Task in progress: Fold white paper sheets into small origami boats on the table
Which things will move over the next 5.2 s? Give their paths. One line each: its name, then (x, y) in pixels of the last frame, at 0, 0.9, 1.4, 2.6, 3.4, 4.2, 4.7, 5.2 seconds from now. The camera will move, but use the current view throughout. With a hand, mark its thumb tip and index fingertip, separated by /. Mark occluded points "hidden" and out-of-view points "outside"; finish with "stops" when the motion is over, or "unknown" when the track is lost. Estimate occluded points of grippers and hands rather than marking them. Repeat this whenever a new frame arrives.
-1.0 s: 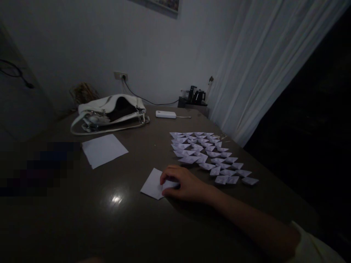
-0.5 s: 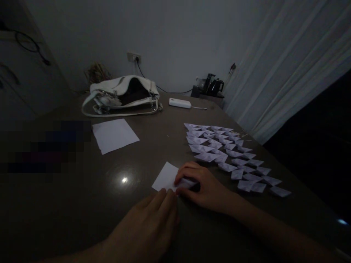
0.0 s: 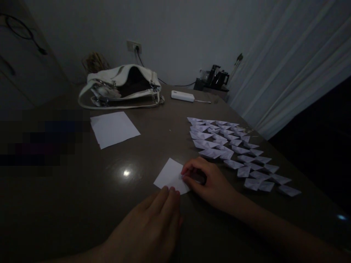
folded white paper sheet: (173, 178) (173, 178) (174, 178) (175, 178) (179, 177) (181, 180) (183, 182) (183, 182)
left hand: (180, 211)/(181, 202) (176, 210)/(179, 202) (175, 217)/(180, 205) (173, 216)/(182, 206) (171, 212)/(185, 200) (165, 206)/(182, 199) (172, 203)/(183, 204) (173, 207)/(184, 213)
right hand: (186, 178)/(182, 176) (187, 178)/(183, 176) (188, 179)/(184, 178) (197, 190)/(184, 181) (202, 185)/(193, 180) (194, 194)/(189, 187) (193, 188)/(188, 174) (188, 188)/(191, 187)

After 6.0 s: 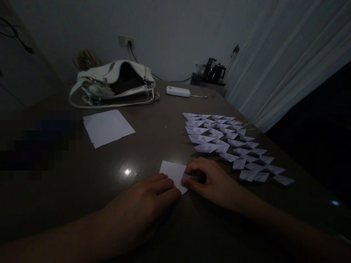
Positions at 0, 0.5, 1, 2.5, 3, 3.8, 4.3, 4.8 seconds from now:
left hand: (168, 203)/(178, 208) (168, 204)/(177, 211) (164, 208)/(176, 213) (165, 211)/(177, 212) (164, 212)/(182, 208) (164, 209)/(183, 204) (163, 208)/(185, 199) (165, 208)/(180, 207)
right hand: (185, 181)/(186, 180) (184, 181)/(186, 179) (184, 181)/(185, 178) (185, 183)/(188, 174) (189, 177)/(185, 178) (191, 177)/(187, 178) (197, 184)/(191, 184) (191, 190)/(187, 187)

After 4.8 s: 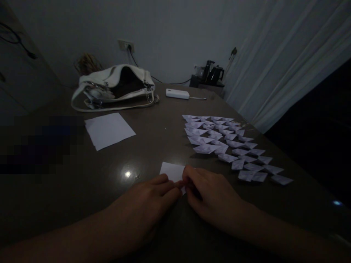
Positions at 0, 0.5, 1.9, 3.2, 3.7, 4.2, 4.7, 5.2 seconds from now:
left hand: (165, 208)/(180, 207) (161, 208)/(181, 200) (164, 207)/(185, 200) (175, 206)/(181, 198) (172, 208)/(181, 190) (177, 196)/(182, 193) (172, 191)/(172, 194) (170, 186)/(171, 187)
right hand: (190, 190)/(187, 188) (183, 200)/(182, 191) (200, 179)/(198, 177) (190, 183)/(186, 179) (188, 185)/(187, 175) (190, 178)/(187, 172) (184, 192)/(182, 184) (180, 205)/(179, 194)

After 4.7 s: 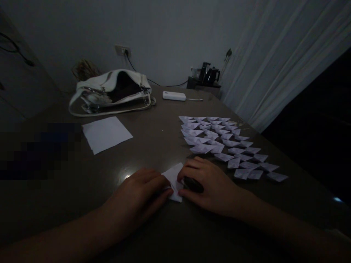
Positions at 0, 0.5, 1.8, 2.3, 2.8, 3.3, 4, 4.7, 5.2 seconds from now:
left hand: (168, 191)/(169, 195) (167, 187)/(168, 188) (164, 200)/(171, 195) (166, 199)/(170, 197) (166, 198)/(175, 190) (167, 198)/(174, 191) (165, 201)/(175, 192) (162, 206)/(173, 196) (160, 209)/(173, 196)
right hand: (181, 192)/(179, 184) (176, 205)/(176, 194) (183, 198)/(179, 198) (183, 197)/(175, 196) (182, 200)/(175, 197) (178, 196)/(177, 195) (179, 197)/(176, 195) (180, 196)/(174, 191) (180, 197)/(175, 191)

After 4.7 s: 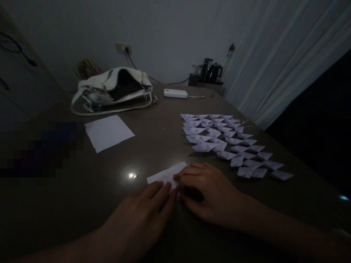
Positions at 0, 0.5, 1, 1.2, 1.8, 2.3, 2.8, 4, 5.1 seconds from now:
folded white paper sheet: (169, 180) (169, 180) (175, 180) (176, 183) (177, 193) (178, 228) (183, 203) (179, 192) (178, 190)
left hand: (164, 205)/(175, 194) (162, 207)/(175, 195) (165, 195)/(177, 191) (167, 197)/(179, 193) (172, 196)/(181, 201) (188, 231)/(182, 209) (184, 203)/(183, 187) (179, 184)/(180, 176) (180, 191)/(179, 182)
right hand: (182, 194)/(176, 189) (182, 195)/(177, 189) (180, 195)/(176, 185) (181, 197)/(175, 183) (186, 204)/(185, 195) (188, 198)/(186, 192) (190, 179)/(186, 179) (188, 189)/(185, 182) (184, 167)/(180, 168)

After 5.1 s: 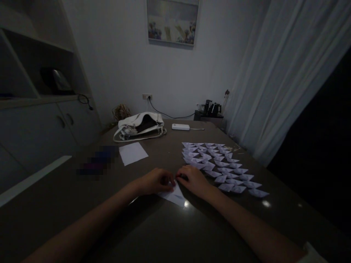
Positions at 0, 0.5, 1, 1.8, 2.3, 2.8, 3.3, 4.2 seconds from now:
right hand: (179, 178)/(176, 178) (178, 180)/(177, 179) (180, 186)/(180, 186) (179, 193)/(179, 191) (178, 179)/(177, 180) (178, 176)/(176, 177) (179, 178)/(178, 177) (179, 193)/(177, 188)

